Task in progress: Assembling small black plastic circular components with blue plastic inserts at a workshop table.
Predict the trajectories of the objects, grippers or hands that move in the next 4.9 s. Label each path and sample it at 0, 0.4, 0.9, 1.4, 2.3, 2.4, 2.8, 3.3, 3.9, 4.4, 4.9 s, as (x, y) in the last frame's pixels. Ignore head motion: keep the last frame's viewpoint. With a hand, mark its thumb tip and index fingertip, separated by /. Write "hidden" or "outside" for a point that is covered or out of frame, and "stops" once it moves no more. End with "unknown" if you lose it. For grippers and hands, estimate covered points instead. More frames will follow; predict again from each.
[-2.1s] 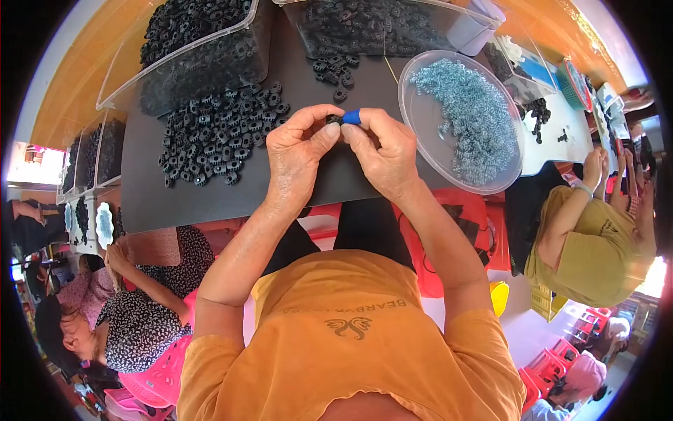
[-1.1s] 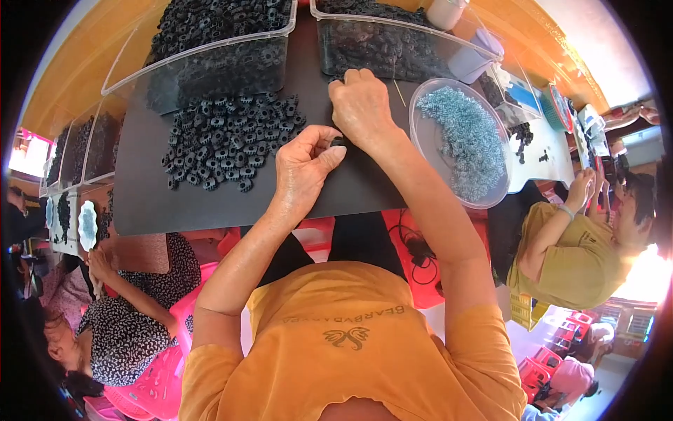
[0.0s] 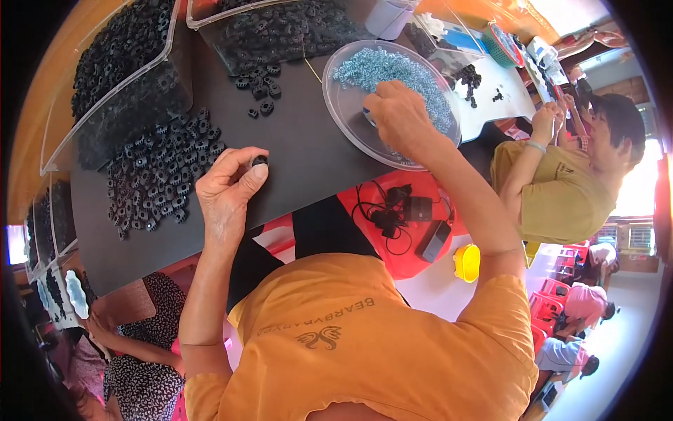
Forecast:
small black plastic plunger: (253, 114) (253, 114) (253, 114) (253, 114) (253, 114) (255, 117) (259, 133) (268, 158) (268, 162) (265, 163) hidden
left hand: (266, 167)/(263, 154) (271, 164)/(265, 153) (271, 167)/(266, 155) (278, 173)/(274, 156) (267, 170)/(264, 157) (270, 171)/(265, 158) (270, 173)/(267, 159) (271, 173)/(267, 160) (270, 172)/(267, 159) (272, 172)/(269, 160) (261, 159)/(263, 157)
right hand: (374, 111)/(375, 107) (349, 84)/(357, 78) (360, 90)/(363, 82) (291, 152)/(287, 141) (267, 111)/(268, 106) (265, 117)/(265, 112) (266, 122)/(268, 115) (281, 158)/(272, 147) (278, 159)/(273, 150) (277, 157)/(284, 153) (280, 172)/(273, 144)

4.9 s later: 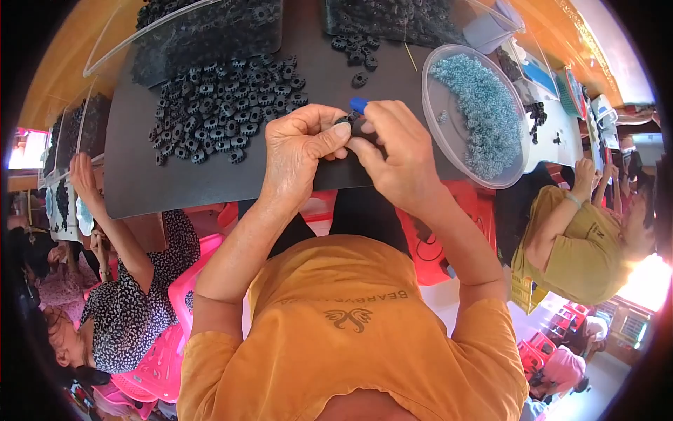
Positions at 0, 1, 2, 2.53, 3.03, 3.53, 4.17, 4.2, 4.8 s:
black oval plastic housing: (344, 122) hidden outside hidden hidden hidden hidden hidden hidden
black oval plastic housing: (360, 80) (360, 80) (360, 80) (360, 80) (351, 87) (375, 135) (379, 139) (381, 138) (418, 124)
left hand: (347, 124)/(348, 123) (348, 147)/(345, 141) outside (384, 18)/(402, 3) (353, 99)/(352, 87) (376, 134)/(380, 128) (380, 133)/(386, 130) (382, 131)/(387, 130) (458, 121)/(466, 104)
right hand: (360, 143)/(365, 114) (390, 140)/(393, 127) (386, 147)/(392, 137) (387, 142)/(393, 132) (386, 143)/(391, 134) (472, 128)/(476, 118) (454, 116)/(457, 108) (455, 117)/(458, 108) (464, 126)/(465, 122)

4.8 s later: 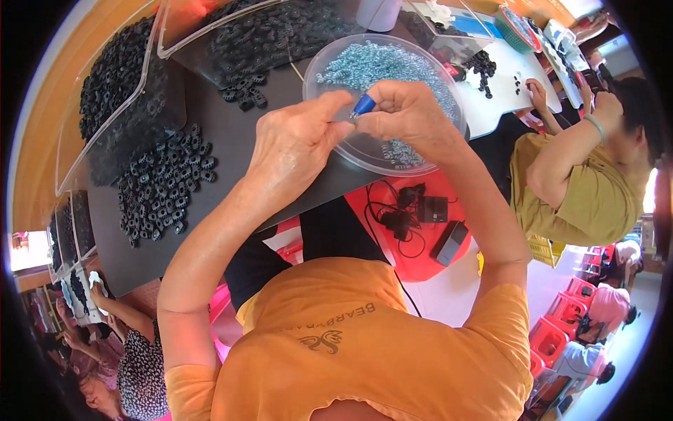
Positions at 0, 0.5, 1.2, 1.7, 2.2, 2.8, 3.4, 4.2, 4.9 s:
black oval plastic housing: (307, 146) (337, 123) (338, 127) (286, 148) (261, 175) (240, 176) (248, 177) (212, 163) (206, 168)
small bluish metal spring: (352, 119) (350, 108) (362, 102) (320, 135) (285, 169) (262, 178) hidden hidden hidden
left hand: (345, 125)/(348, 103) (347, 103)/(339, 119) (355, 107)/(350, 115) (290, 150)/(292, 138) (269, 179)/(268, 160) (238, 172)/(244, 163) (252, 178)/(252, 164) (218, 163)/(216, 158) (213, 167)/(212, 161)
right hand: (362, 124)/(365, 119) (357, 113)/(361, 105) (374, 102)/(373, 93) (336, 142)/(335, 130) (302, 170)/(296, 161) (271, 180)/(270, 172) (273, 172)/(267, 164) (256, 120)/(242, 113) (282, 160)/(274, 151)

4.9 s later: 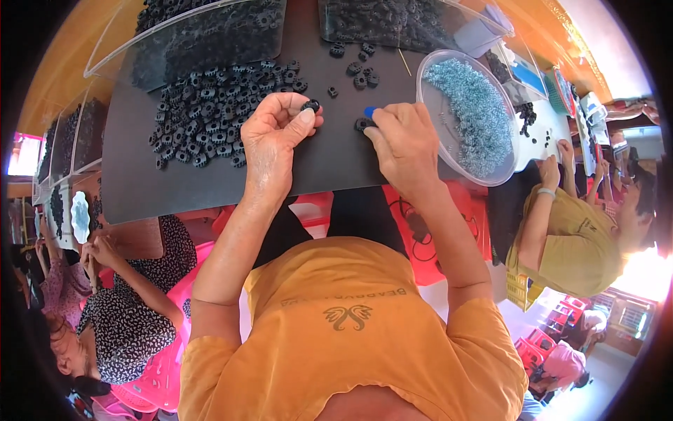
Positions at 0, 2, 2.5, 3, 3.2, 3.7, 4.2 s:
black oval plastic housing: (310, 106) (351, 146) (335, 131) (341, 102) (338, 100) (332, 101) (333, 90)
left hand: (312, 109)/(311, 103) (353, 147)/(357, 140) (335, 128)/(338, 130) (335, 105)/(336, 96) (334, 106)/(337, 95) (331, 108)/(334, 97) (331, 94)/(333, 90)
right hand: (378, 131)/(378, 119) (371, 147)/(373, 143) (364, 135)/(367, 119) (392, 152)/(400, 144) (390, 155)/(399, 147) (386, 151)/(392, 142) (384, 154)/(390, 145)

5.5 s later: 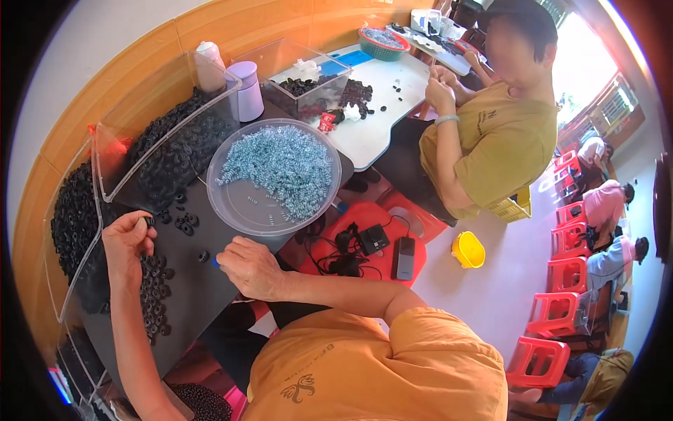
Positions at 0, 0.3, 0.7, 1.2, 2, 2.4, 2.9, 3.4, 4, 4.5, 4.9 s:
black oval plastic housing: (149, 221) (170, 233) (200, 226) (265, 212) (380, 145) (283, 219) (260, 251) (194, 230) hidden hidden hidden
left hand: (145, 217)/(149, 216) (164, 228)/(168, 227) (189, 224)/(199, 217) (257, 208)/(260, 204) (314, 221)/(322, 214) (271, 221)/(275, 217) (256, 254)/(259, 243) (181, 228)/(192, 223) (140, 187)/(139, 176) (170, 234)/(175, 218) (177, 237)/(175, 223)
right hand: (228, 268)/(225, 263) (228, 270)/(225, 265) (235, 257)/(233, 251) (278, 206)/(279, 212) (387, 146)/(387, 153) (293, 207)/(296, 214) (265, 241)/(271, 246) (249, 257)/(251, 274) (256, 296)/(263, 306) (252, 298)/(262, 310) (252, 302)/(257, 310)

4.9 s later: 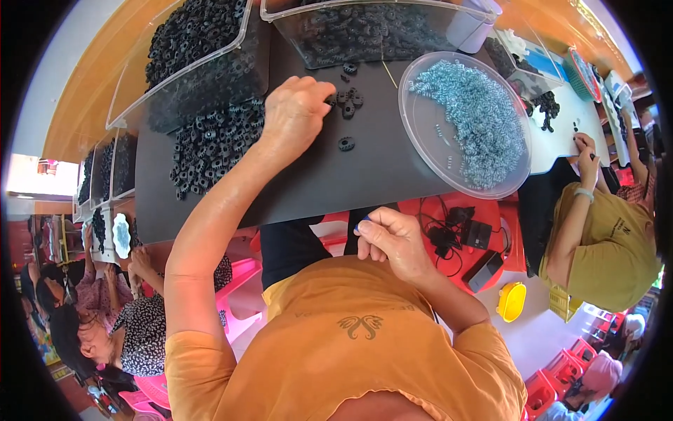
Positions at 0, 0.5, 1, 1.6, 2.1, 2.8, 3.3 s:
black oval plastic housing: (331, 100) (327, 115) (334, 133) (337, 166) (327, 173) (329, 174) (322, 164)
left hand: (320, 105)/(329, 89) (325, 119)/(324, 106) (323, 137)/(328, 123) (333, 163)/(336, 160) (328, 175)/(336, 164) (333, 174)/(340, 161) (330, 164)/(329, 153)
right hand: (365, 224)/(360, 234) (360, 228)/(358, 239) (449, 175)/(436, 216) (431, 194)/(424, 189) (454, 156)/(461, 150) (446, 128)/(441, 123) (400, 144)/(400, 131)

